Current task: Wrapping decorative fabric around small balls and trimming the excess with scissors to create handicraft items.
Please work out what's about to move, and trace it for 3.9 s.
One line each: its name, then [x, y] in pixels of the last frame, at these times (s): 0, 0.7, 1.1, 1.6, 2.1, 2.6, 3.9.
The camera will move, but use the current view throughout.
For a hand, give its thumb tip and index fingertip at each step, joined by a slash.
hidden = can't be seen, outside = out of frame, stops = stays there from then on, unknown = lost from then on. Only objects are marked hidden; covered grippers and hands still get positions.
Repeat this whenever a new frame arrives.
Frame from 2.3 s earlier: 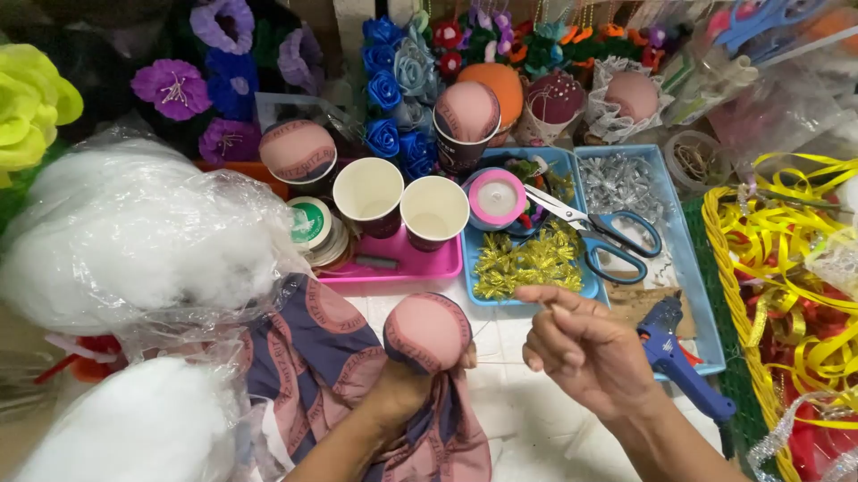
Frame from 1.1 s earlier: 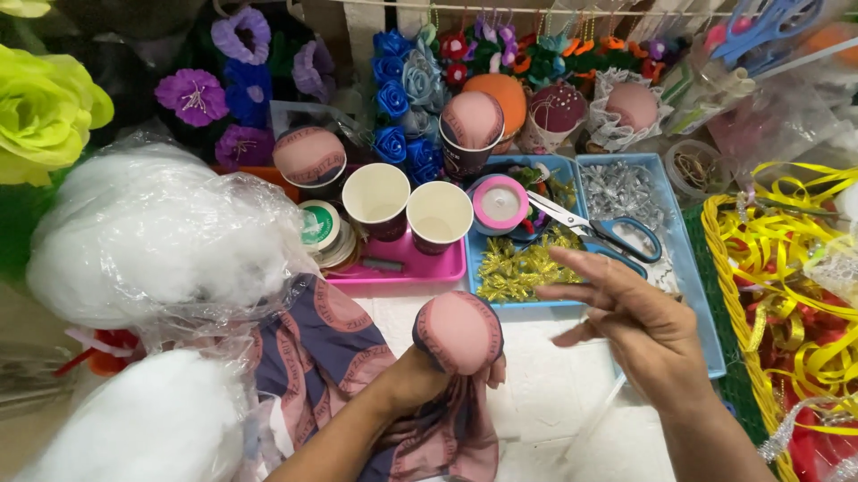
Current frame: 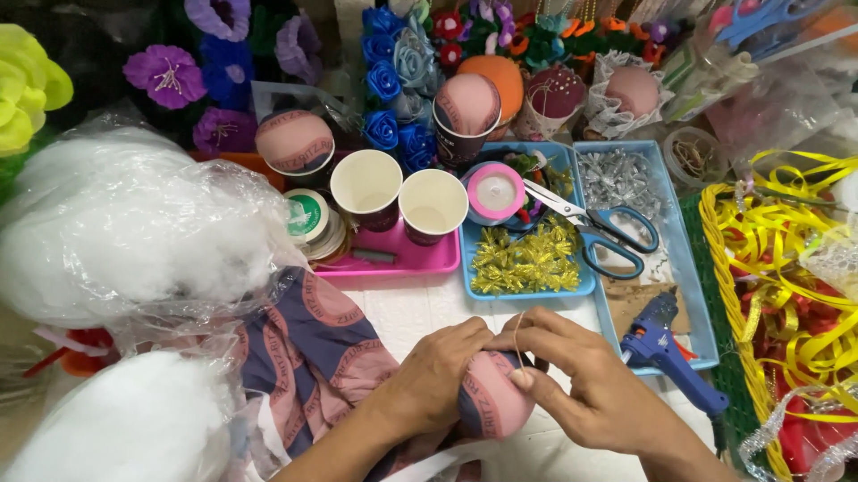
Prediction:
ball wrapped in pink and navy fabric: [493, 394] [456, 332] [456, 328] [480, 378] [436, 324] [445, 336] [493, 380]
thin tan rubber band: [519, 335] [568, 321] [521, 337] [481, 362] [506, 347] [525, 335] [483, 349]
left hand: [489, 367]/[490, 365] [470, 360]/[478, 355] [481, 356]/[491, 354] [485, 356]/[499, 361] [459, 333]/[480, 349] [461, 362]/[477, 375] [497, 408]/[486, 401]
right hand: [514, 371]/[483, 346] [550, 366]/[534, 296] [492, 402]/[486, 310] [481, 421]/[449, 355] [531, 335]/[508, 344] [547, 315]/[587, 330] [482, 439]/[447, 356]

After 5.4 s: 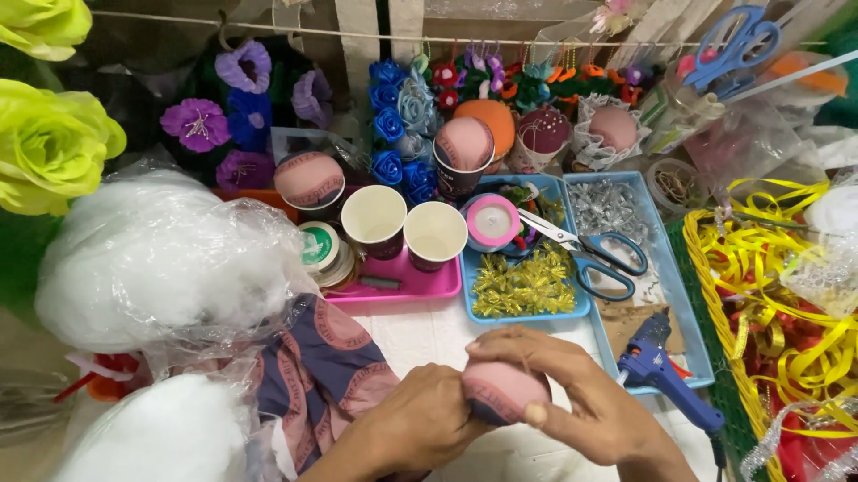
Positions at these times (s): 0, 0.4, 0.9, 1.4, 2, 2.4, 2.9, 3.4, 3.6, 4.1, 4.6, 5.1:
ball wrapped in pink and navy fabric: [504, 390] [477, 338] [483, 376] [491, 377] [473, 338] [470, 342] [497, 355] [488, 337] [489, 342] [488, 370] [486, 379] [483, 352]
thin tan rubber band: [526, 364] [458, 414] [542, 389] hidden hidden hidden hidden hidden hidden hidden hidden hidden
left hand: [502, 414]/[474, 414] [492, 374]/[481, 390] [482, 440]/[497, 347] [487, 399]/[465, 360] [473, 374]/[478, 363] [457, 386]/[439, 389] [500, 386]/[492, 390] [496, 374]/[486, 386] [490, 375]/[478, 397] [474, 395]/[506, 351] [488, 403]/[494, 368] [471, 374]/[482, 380]
right hand: [527, 412]/[475, 360] [454, 444]/[437, 428] [568, 344]/[551, 347] [509, 398]/[488, 347] [458, 423]/[461, 374] [552, 392]/[545, 343] [502, 367]/[483, 315] [520, 371]/[529, 346] [521, 367]/[517, 357] [566, 372]/[558, 345] [499, 409]/[497, 342] [521, 374]/[505, 352]

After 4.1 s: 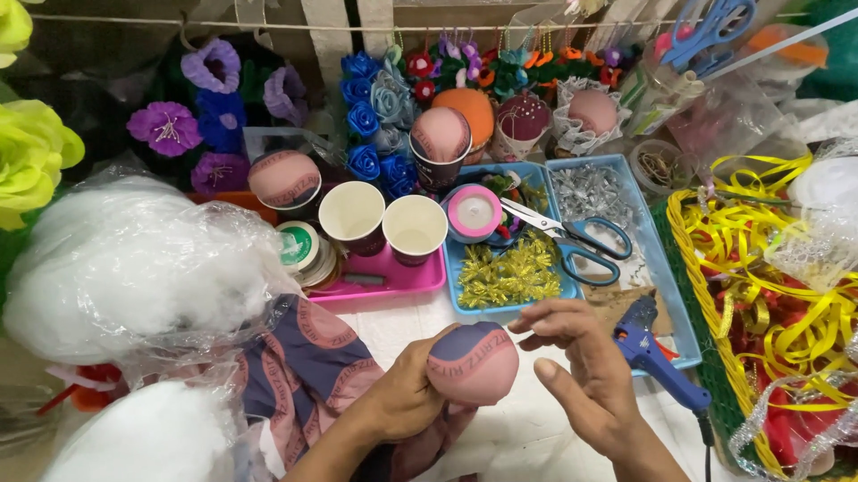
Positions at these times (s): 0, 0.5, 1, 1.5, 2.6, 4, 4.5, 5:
ball wrapped in pink and navy fabric: [472, 363] [468, 373] [467, 345] [489, 359] [486, 358] [477, 347] [480, 347] [477, 326]
left hand: [459, 389]/[489, 343] [473, 396]/[478, 361] [457, 367]/[468, 373] [478, 388]/[481, 328] [452, 355]/[448, 358] [443, 344]/[443, 353] [439, 340]/[441, 347] [470, 359]/[469, 328]
right hand: [545, 362]/[537, 335] [479, 403]/[476, 335] [503, 366]/[488, 345] [507, 372]/[481, 338] [522, 356]/[512, 356] [519, 328]/[496, 332] [521, 351]/[492, 332] [509, 343]/[505, 355]

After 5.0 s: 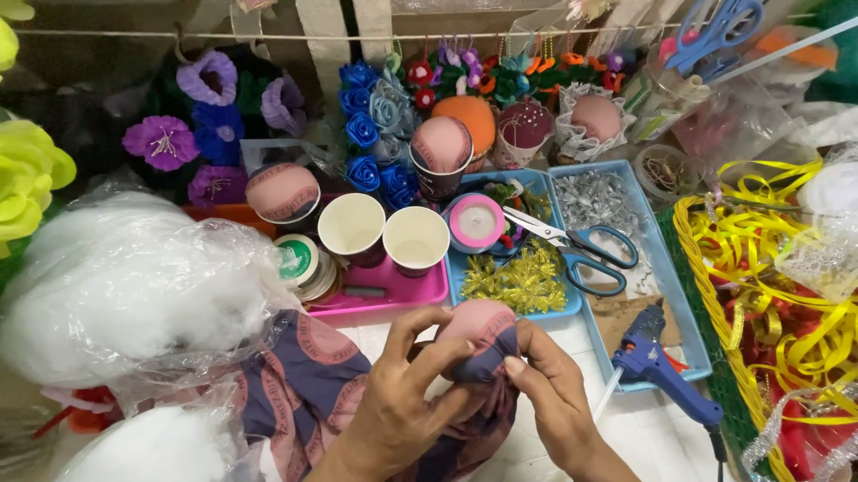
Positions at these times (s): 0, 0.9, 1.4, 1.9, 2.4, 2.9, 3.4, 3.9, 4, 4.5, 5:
ball wrapped in pink and navy fabric: [479, 341] [477, 348] [474, 359] [466, 373] [466, 338] [481, 349] [464, 368] [596, 303] [636, 293] [775, 291] [654, 386]
left hand: [472, 376]/[470, 345] [474, 384]/[468, 369] [456, 393]/[457, 327] [464, 400]/[452, 346] [446, 384]/[441, 299] [471, 406]/[460, 302] [457, 389]/[468, 337] [470, 407]/[449, 384] [435, 420]/[441, 364] [285, 413]/[326, 369] outside/[363, 460]
right hand: [511, 358]/[508, 370] [499, 362]/[499, 373] [521, 360]/[514, 364] [475, 394]/[471, 361] [496, 374]/[497, 310] [485, 385]/[503, 324] [463, 438]/[465, 329] [604, 316]/[596, 261] [640, 302]/[634, 250] [778, 295]/[796, 222] [635, 415]/[637, 334]

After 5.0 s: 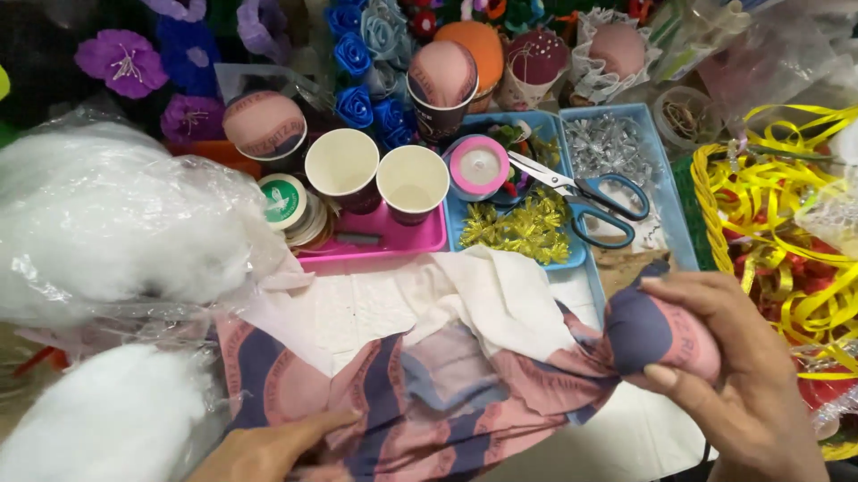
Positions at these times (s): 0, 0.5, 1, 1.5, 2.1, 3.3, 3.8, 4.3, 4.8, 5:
ball wrapped in pink and navy fabric: [661, 340] [463, 459] [458, 405] [473, 356] [560, 278] [510, 356] [471, 311] [420, 248] [479, 296] [501, 284]
left hand: [339, 481]/[358, 407] [418, 403]/[422, 343] [335, 413]/[339, 384] [412, 413]/[389, 379] [398, 472]/[392, 430] [489, 417]/[526, 341] [461, 352]/[480, 331] [404, 300]/[421, 299] [476, 339]/[492, 335] [464, 371]/[481, 342]
right hand: [640, 369]/[649, 286] [488, 419]/[462, 384] [600, 288]/[609, 301] [471, 395]/[462, 316] [564, 304]/[558, 249] [550, 258]/[449, 262] [618, 280]/[606, 277] [620, 246]/[618, 252] [515, 311]/[473, 242] [523, 299]/[500, 250]

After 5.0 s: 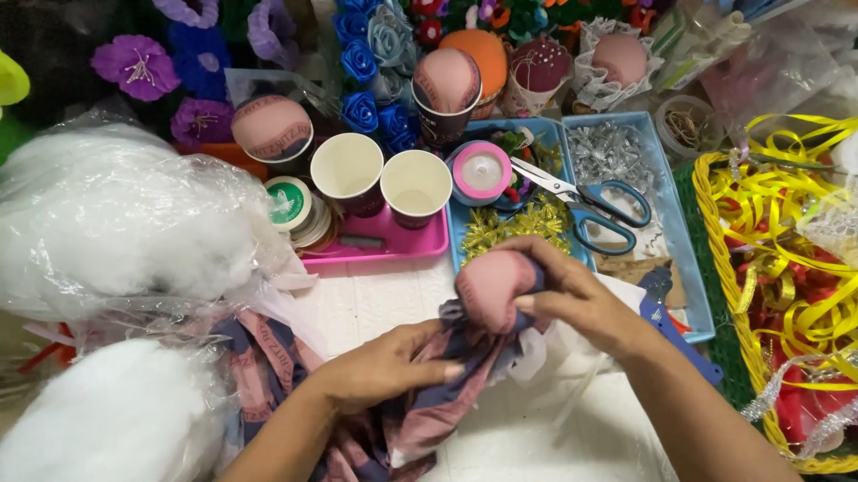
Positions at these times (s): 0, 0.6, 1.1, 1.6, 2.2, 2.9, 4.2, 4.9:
ball wrapped in pink and navy fabric: [499, 289] [487, 304] [495, 303] [468, 300] [475, 331] [481, 315] [492, 312] [498, 312]
scissors with black and blue handles: [582, 198] [582, 198] [582, 198] [582, 198] [582, 198] [581, 203] [513, 403] [518, 404]
left hand: [460, 375]/[479, 347] [387, 336]/[370, 300] [361, 308]/[350, 288] [436, 383]/[426, 363] [390, 362]/[392, 353] [471, 358]/[490, 289] [443, 392]/[415, 302] [421, 338]/[409, 339]
right hand: [520, 303]/[498, 256] [525, 313]/[485, 272] [530, 313]/[493, 279] [515, 313]/[523, 315] [522, 362]/[513, 342] [605, 232]/[608, 196] [517, 453]/[516, 452] [519, 451]/[519, 449]

